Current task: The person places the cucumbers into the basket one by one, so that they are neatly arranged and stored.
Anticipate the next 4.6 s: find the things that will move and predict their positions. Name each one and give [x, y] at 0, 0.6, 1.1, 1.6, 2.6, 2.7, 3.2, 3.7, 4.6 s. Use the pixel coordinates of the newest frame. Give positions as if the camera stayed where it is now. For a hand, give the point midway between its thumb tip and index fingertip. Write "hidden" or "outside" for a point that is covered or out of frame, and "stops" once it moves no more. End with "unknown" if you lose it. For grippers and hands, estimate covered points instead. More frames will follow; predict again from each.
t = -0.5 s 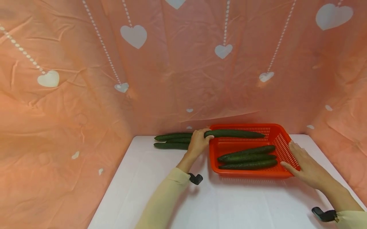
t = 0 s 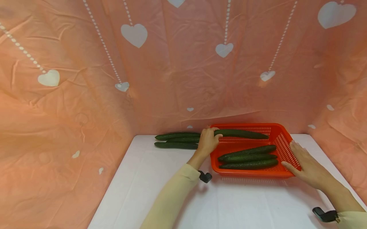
long dark green cucumber: [240, 133] [244, 134] [246, 136] [246, 139] [244, 143] stops
left hand: [219, 131] [225, 132] [227, 134] [226, 140] [207, 133] [202, 134] [181, 137] [166, 139] [161, 145]

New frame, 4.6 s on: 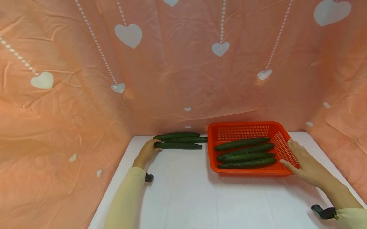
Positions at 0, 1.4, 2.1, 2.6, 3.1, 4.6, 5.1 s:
long dark green cucumber: [178, 146] [175, 150] [176, 144] [184, 137] [205, 138] [250, 155] [250, 161]
left hand: [160, 145] [156, 152] [158, 147] [164, 142] [183, 142] [229, 153] [234, 159]

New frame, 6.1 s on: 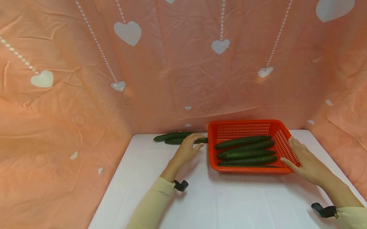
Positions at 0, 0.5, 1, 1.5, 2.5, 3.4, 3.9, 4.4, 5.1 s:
long dark green cucumber: [179, 141] [179, 141] [186, 140] [188, 141] [187, 143] [179, 138] [184, 133] [199, 133] [223, 139]
left hand: [202, 141] [183, 140] [178, 141] [177, 142] [174, 144] [165, 143] [169, 139] [182, 138] [205, 141]

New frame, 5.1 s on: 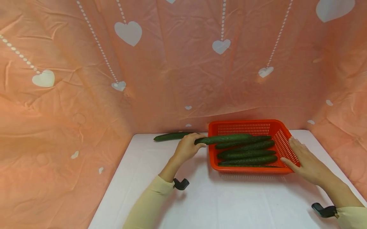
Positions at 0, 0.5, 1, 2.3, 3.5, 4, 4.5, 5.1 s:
long dark green cucumber: [224, 139] [242, 145] [248, 148] [250, 162] stops
left hand: [205, 141] [221, 146] [229, 150] [223, 142] [174, 136] [166, 136] [165, 137] [164, 139]

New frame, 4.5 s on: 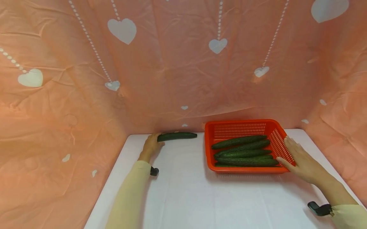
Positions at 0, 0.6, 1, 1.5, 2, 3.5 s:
curved dark green cucumber: [175, 135] [176, 138] [176, 139] [175, 137] [178, 132] [233, 135]
left hand: [160, 138] [160, 140] [160, 141] [158, 140] [161, 137] [214, 136]

